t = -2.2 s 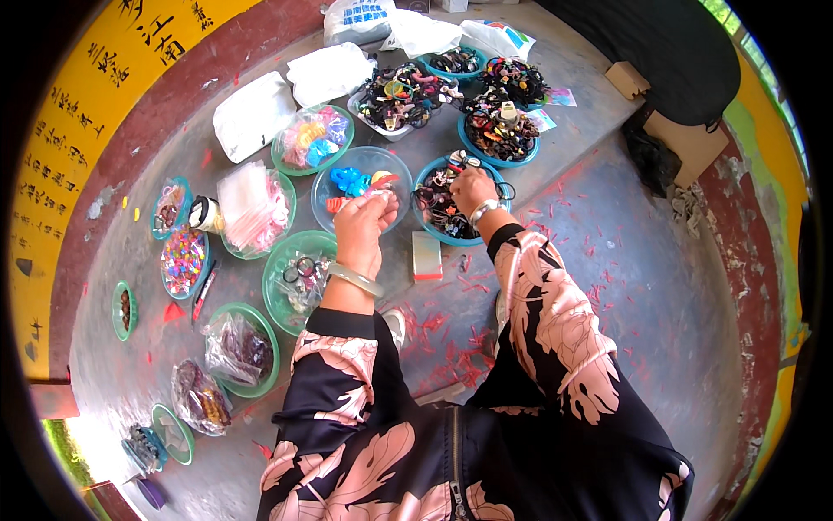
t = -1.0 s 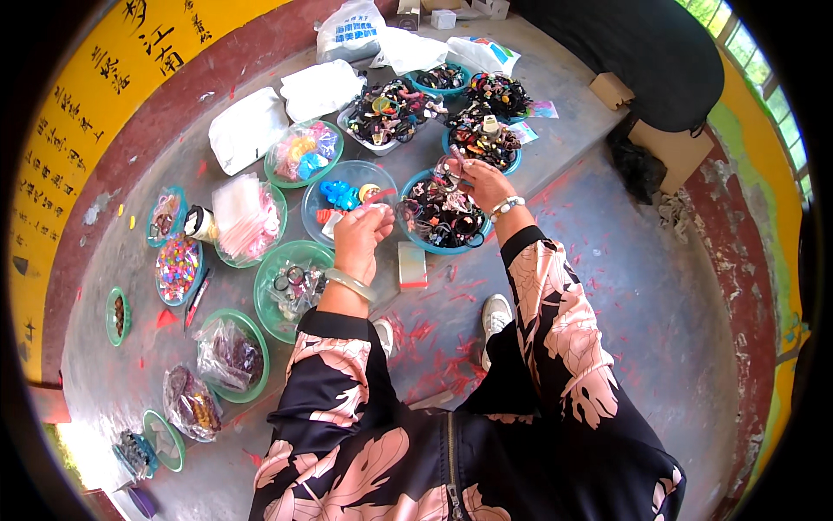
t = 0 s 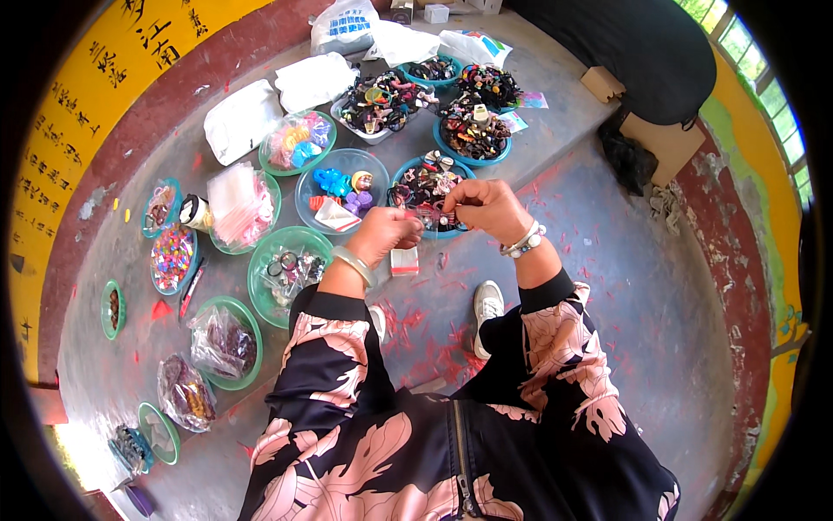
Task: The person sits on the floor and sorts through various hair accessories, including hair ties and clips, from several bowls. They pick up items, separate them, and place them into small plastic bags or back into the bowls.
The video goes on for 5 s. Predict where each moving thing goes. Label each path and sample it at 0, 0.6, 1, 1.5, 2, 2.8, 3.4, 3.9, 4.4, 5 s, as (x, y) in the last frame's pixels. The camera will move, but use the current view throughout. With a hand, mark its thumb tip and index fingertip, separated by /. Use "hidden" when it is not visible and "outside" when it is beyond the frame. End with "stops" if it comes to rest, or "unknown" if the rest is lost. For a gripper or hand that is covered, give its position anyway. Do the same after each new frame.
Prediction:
small clear plastic bag: (426, 221) (435, 238) (440, 236) (432, 226) stops
dark hair tie with mauve bow: (442, 212) (440, 237) (445, 233) (442, 208) (434, 223) (437, 241) (434, 237) (436, 245) stops
left hand: (419, 220)/(421, 227) (429, 239)/(433, 235) (437, 232)/(447, 228) (426, 216)/(438, 217) (425, 220)/(440, 221) (427, 210)/(440, 218) (417, 203)/(432, 206) (423, 205)/(436, 208) (418, 201)/(434, 207) (416, 199)/(431, 202)
right hand: (458, 213)/(449, 210) (458, 231)/(452, 232) (454, 226)/(446, 221) (454, 216)/(445, 188) (449, 215)/(432, 193) (451, 215)/(445, 215) (453, 217)/(443, 202) (445, 229)/(437, 218) (442, 220)/(434, 208) (439, 213)/(435, 209)

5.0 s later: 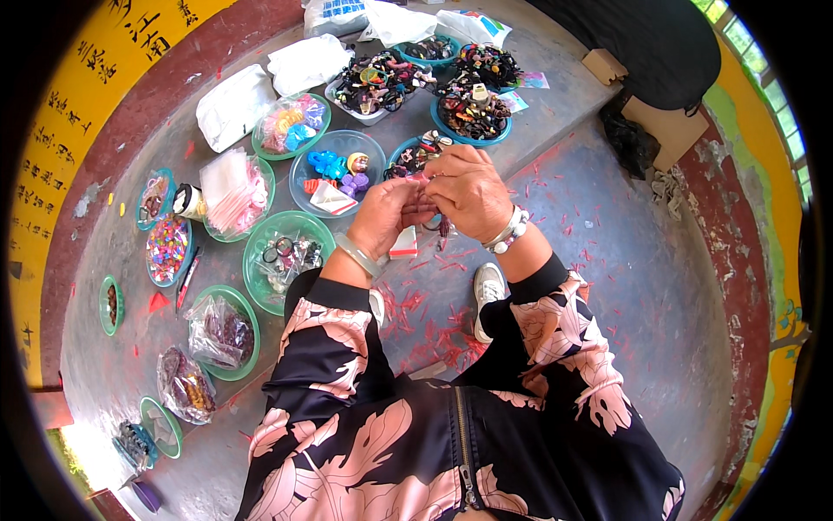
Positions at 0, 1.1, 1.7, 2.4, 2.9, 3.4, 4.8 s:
small clear plastic bag: (431, 214) (432, 207) (433, 183) stops
dark hair tie with mauve bow: (440, 227) (439, 224) (441, 203) (433, 204) (428, 201) (431, 201) (425, 197)
left hand: (414, 180)/(430, 182) (427, 191)/(437, 185) (421, 181)/(428, 178) (410, 178)/(415, 175) stops
right hand: (438, 194)/(434, 190) (445, 189)/(438, 182) (443, 177)/(443, 176) (438, 180)/(438, 180) (438, 179)/(438, 178) (442, 178)/(439, 175) (461, 162)/(459, 161)

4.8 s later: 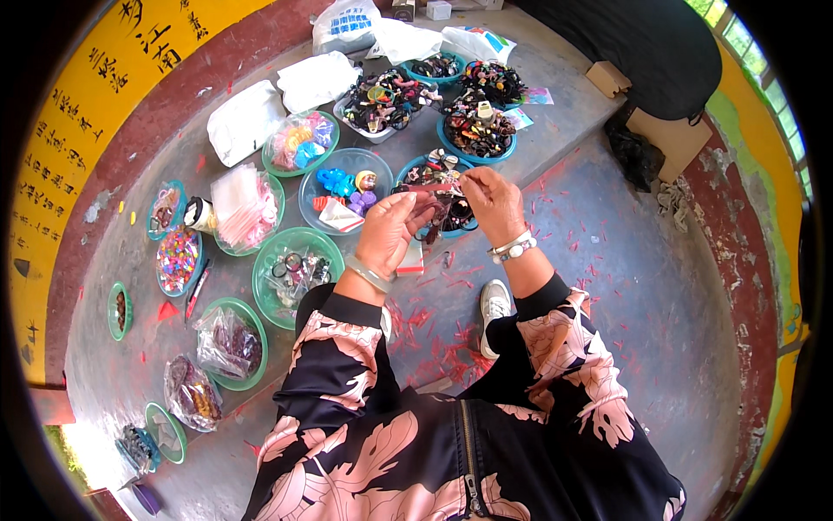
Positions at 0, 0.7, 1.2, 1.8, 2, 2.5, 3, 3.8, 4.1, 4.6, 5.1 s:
left hand: (410, 195)/(425, 197) (435, 214)/(443, 207) (435, 217)/(441, 210) (434, 220)/(441, 214) (434, 220)/(442, 214) (435, 220)/(442, 214) (433, 209)/(439, 208) (433, 215)/(440, 206) (437, 218)/(441, 211) (440, 211)/(444, 206) (426, 201)/(440, 200)
right hand: (465, 182)/(463, 181) (446, 208)/(444, 203) (445, 211)/(447, 211) (448, 214)/(448, 212) (447, 215)/(448, 213) (447, 215)/(449, 213) (453, 206)/(448, 201) (442, 212)/(446, 208) (446, 211)/(447, 211) (451, 206)/(450, 204) (474, 189)/(471, 189)

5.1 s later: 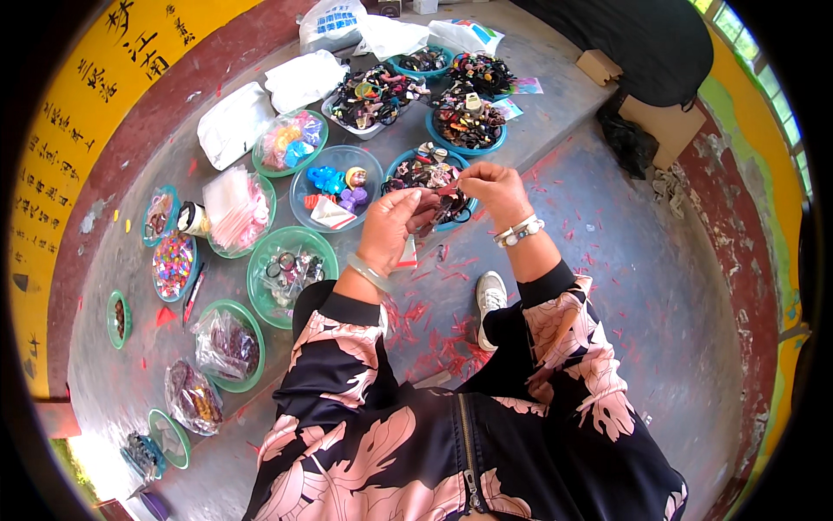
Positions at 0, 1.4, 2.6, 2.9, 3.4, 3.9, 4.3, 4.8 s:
small clear plastic bag: (429, 208) (417, 210) (430, 211) (439, 211) (450, 213) (448, 223) stops
dark hair tie with mauve bow: (426, 219) (420, 220) (432, 221) (442, 225) (450, 226) (449, 236) stops
left hand: (414, 194)/(429, 192) (402, 191)/(415, 190) (409, 192)/(423, 191) (418, 195)/(433, 194) (435, 205)/(441, 198) (431, 204)/(440, 201) stops
right hand: (462, 180)/(459, 180) (574, 180)/(564, 192) (494, 199)/(491, 185) (454, 207)/(454, 197) (461, 201)/(459, 199) (460, 208)/(454, 200) stops

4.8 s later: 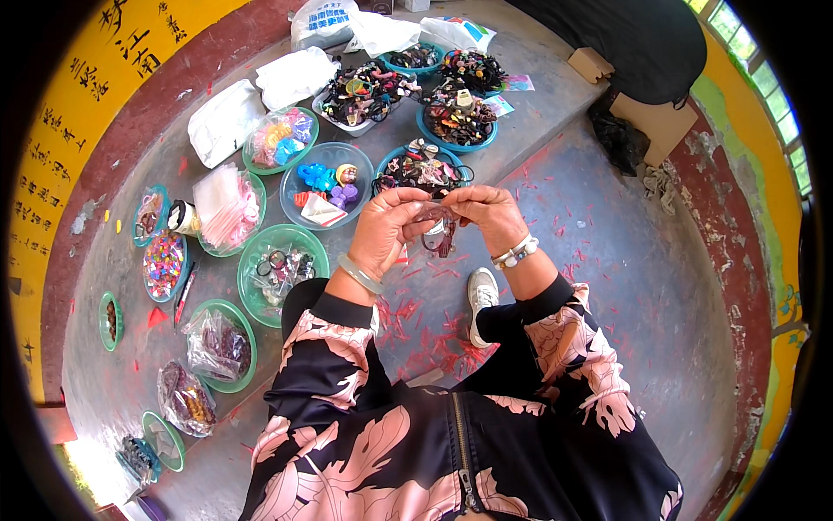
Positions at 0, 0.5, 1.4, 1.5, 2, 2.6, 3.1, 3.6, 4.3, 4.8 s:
small clear plastic bag: (439, 223) (440, 222) (434, 220) (434, 221) (437, 223) (440, 220) (445, 218) (443, 229) (456, 219) (366, 235)
dark hair tie with mauve bow: (440, 236) (441, 234) (433, 230) (434, 232) (438, 233) (440, 233) (444, 226) (445, 235) (458, 226) (369, 237)
left hand: (416, 201)/(425, 194) (420, 196)/(429, 195) (422, 203)/(427, 201) (428, 205)/(432, 205) (427, 204)/(435, 204) (420, 197)/(430, 198) (419, 193)/(431, 194) (436, 207)/(440, 206) (439, 238)/(443, 233) (344, 266)/(352, 258)
right hand: (457, 204)/(447, 199) (455, 205)/(445, 201) (455, 196)/(451, 182) (444, 206)/(443, 192) (446, 207)/(446, 204) (455, 201)/(455, 199) (462, 197)/(463, 197) (457, 206)/(457, 207) (469, 193)/(466, 197) (496, 202)/(488, 204)

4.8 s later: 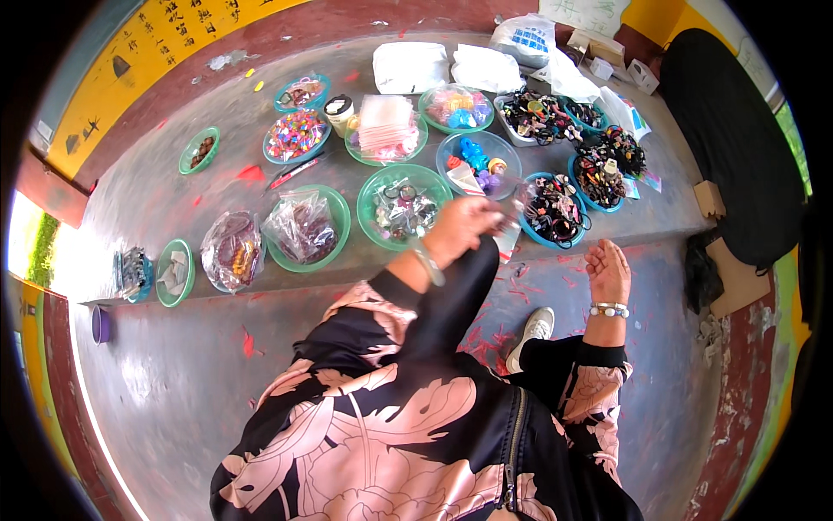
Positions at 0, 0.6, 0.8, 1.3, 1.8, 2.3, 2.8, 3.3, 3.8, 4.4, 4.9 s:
small clear plastic bag: (510, 211) (393, 208) (399, 199) stops
dark hair tie with mauve bow: (512, 214) (396, 207) (402, 196) stops
stack of clear bags with red edge: (463, 178) (463, 178) (463, 178) (463, 178) (463, 178) (458, 174) (449, 186) (465, 193) (475, 195) (561, 196) (565, 202)
left hand: (496, 216)/(499, 216) (385, 216)/(390, 218) (387, 237)/(392, 238) (511, 174)/(519, 189) (474, 198)/(470, 191) (467, 197)/(462, 198) (432, 174)/(426, 174) (443, 187)/(443, 182) (461, 191)/(454, 187) (537, 178)/(536, 177) (556, 201)/(562, 197)
right hand: (611, 243)/(603, 242) (587, 248)/(580, 251) (586, 249)/(578, 254) (593, 196)/(583, 210) (615, 208)/(604, 222) (601, 207)/(591, 222) (583, 207)/(574, 226) (571, 205)/(565, 222) (577, 209)/(569, 225) (578, 210)/(585, 202) (566, 209)/(565, 208)

